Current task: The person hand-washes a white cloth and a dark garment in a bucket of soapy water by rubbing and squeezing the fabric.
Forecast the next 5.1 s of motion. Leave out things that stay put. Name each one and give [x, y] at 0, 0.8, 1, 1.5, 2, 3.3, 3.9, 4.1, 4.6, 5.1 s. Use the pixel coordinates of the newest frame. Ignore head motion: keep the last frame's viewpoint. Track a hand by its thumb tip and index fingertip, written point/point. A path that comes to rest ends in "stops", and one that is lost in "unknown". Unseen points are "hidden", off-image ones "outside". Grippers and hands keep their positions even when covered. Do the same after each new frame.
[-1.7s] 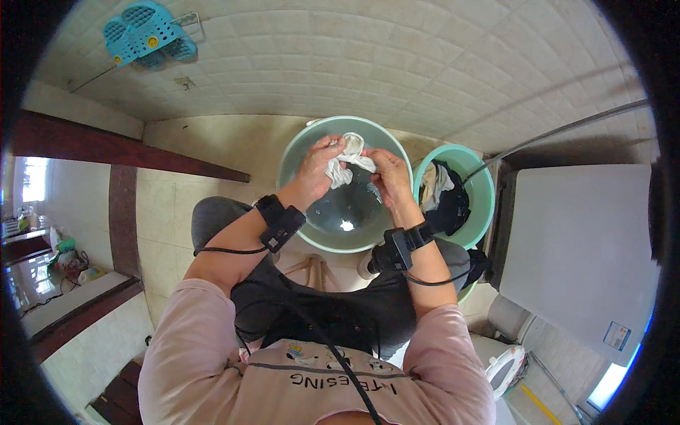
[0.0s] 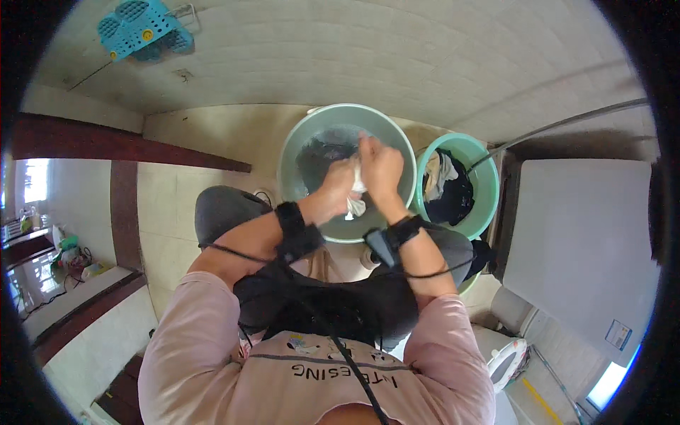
white cloth: [357, 191] [356, 187] [358, 170] [369, 152] [361, 165] [355, 196] [359, 159] [355, 152] [365, 146] [354, 167]
left hand: [356, 151]/[362, 166] [359, 155]/[367, 166] [356, 144]/[364, 157] [357, 136]/[362, 146] [354, 138]/[362, 151] [359, 160]/[364, 172] [349, 131]/[356, 140] [347, 126]/[352, 137] [359, 134]/[364, 140] [350, 142]/[358, 150]
right hand: [359, 142]/[361, 150] [361, 141]/[368, 152] [380, 128]/[367, 142] [395, 130]/[385, 131] [379, 134]/[367, 149] [358, 141]/[366, 156] [385, 134]/[378, 155] [382, 134]/[375, 145] [390, 133]/[382, 134] [368, 134]/[358, 142]

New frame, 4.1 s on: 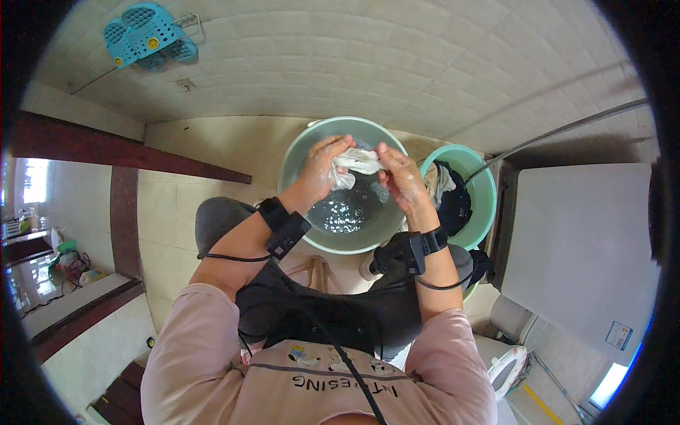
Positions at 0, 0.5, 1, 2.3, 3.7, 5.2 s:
white cloth: [355, 164] [365, 158] [354, 179] [362, 196] [360, 159] [356, 171]
left hand: [348, 138]/[353, 149] [359, 147]/[364, 152] [350, 154]/[357, 162] [363, 172]/[371, 184] [350, 142]/[358, 149] [341, 141]/[349, 154]
right hand: [381, 146]/[375, 157] [389, 145]/[381, 146] [367, 146]/[358, 154] [369, 148]/[373, 163] [391, 142]/[383, 147] [395, 136]/[372, 157]

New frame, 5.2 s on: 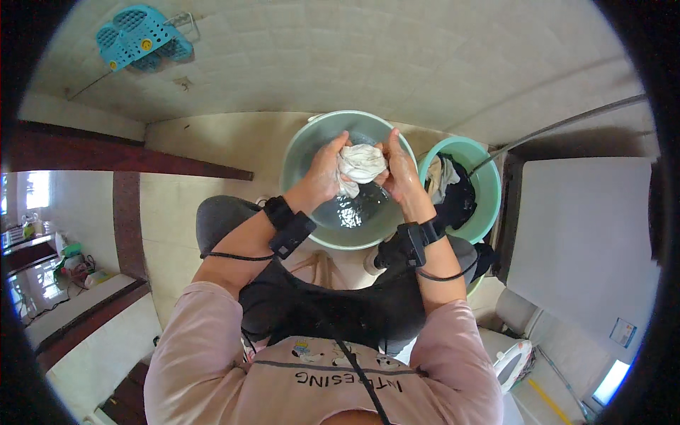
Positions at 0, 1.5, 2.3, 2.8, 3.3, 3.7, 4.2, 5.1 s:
white cloth: [360, 165] [364, 156] [365, 148] [363, 154] [365, 156] [375, 151] [370, 145] [368, 155]
left hand: [344, 134]/[352, 147] [350, 133]/[364, 142] [368, 157]/[363, 147] [365, 145]/[362, 171] [368, 157]/[352, 175] [352, 141]/[360, 151] [364, 146]/[368, 150] [364, 146]/[369, 148]
right hand: [399, 128]/[376, 150] [395, 129]/[375, 144] [391, 129]/[390, 135] [405, 125]/[396, 130] [388, 135]/[392, 129] [394, 137]/[392, 127] [389, 144]/[390, 128] [382, 140]/[380, 136]

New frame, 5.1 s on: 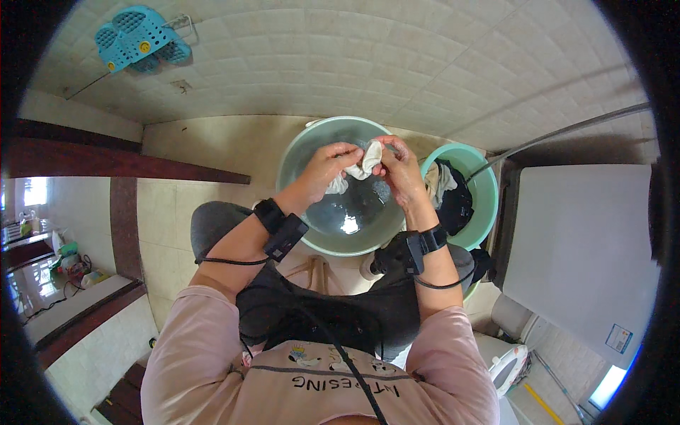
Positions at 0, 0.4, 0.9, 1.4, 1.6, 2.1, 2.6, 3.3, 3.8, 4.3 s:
white cloth: [363, 164] [349, 165] [353, 163] [365, 148] [368, 152] [367, 149] [357, 163] [354, 162] [355, 167] [361, 160]
left hand: [359, 155]/[364, 156] [348, 144]/[355, 145] [347, 140]/[359, 150] [350, 145]/[359, 139] [359, 163]/[364, 151] [349, 140]/[366, 143] [320, 128]/[319, 114] [357, 144]/[366, 149] [351, 146]/[367, 150] [351, 144]/[358, 147]
right hand: [378, 148]/[375, 144] [369, 155]/[367, 156] [372, 148]/[370, 150] [406, 135]/[403, 136] [408, 138]/[405, 133] [415, 138]/[410, 128] [416, 138]/[418, 125] [373, 160]/[379, 129] [385, 150]/[383, 146] [384, 141]/[374, 149]

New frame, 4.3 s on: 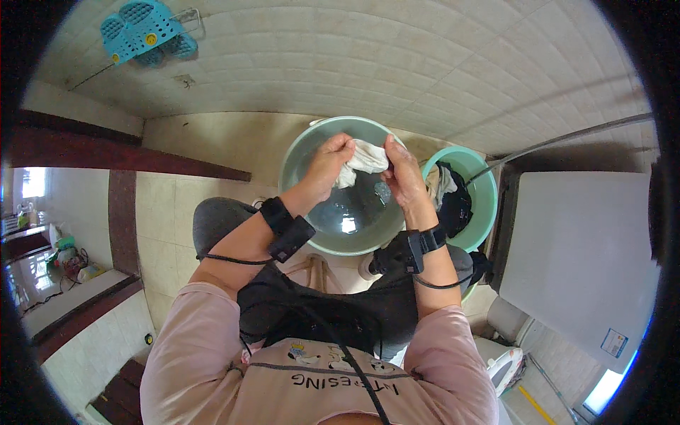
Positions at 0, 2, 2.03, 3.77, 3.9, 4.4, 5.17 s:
white cloth: [363, 159] [362, 170] [363, 171] [361, 207] [347, 166] [364, 198] [351, 167]
left hand: [355, 143]/[361, 147] [356, 150]/[361, 157] [357, 152]/[361, 158] [365, 173]/[373, 181] [349, 169]/[359, 174] [367, 164]/[379, 174] [355, 165]/[364, 171]
right hand: [387, 141]/[377, 149] [377, 148]/[377, 159] [378, 148]/[378, 158] [366, 150]/[368, 164] [335, 170]/[339, 177] [389, 142]/[377, 163] [341, 170]/[350, 173]

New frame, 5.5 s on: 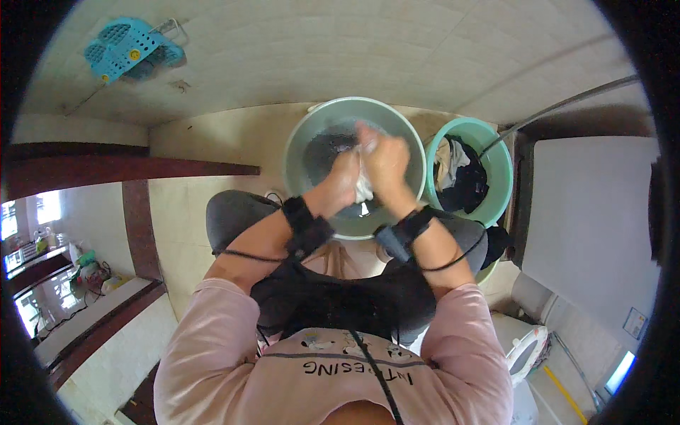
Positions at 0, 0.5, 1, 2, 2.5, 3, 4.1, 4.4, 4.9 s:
white cloth: [363, 181] [379, 138] [360, 144] [350, 147] [361, 190] [354, 154] [385, 134] [391, 133] [363, 133]
left hand: [364, 143]/[377, 151] [338, 130]/[351, 110] [335, 137]/[344, 96] [343, 137]/[357, 144] [358, 146]/[370, 153] [336, 112]/[350, 125] [349, 131]/[372, 132] [361, 139]/[374, 138] [327, 114]/[340, 119]
right hand: [362, 127]/[372, 136] [387, 124]/[383, 125] [371, 126]/[365, 129] [335, 149]/[345, 149] [355, 129]/[364, 146] [354, 133]/[352, 140] [425, 104]/[413, 104] [430, 105]/[420, 103] [393, 132]/[390, 125]

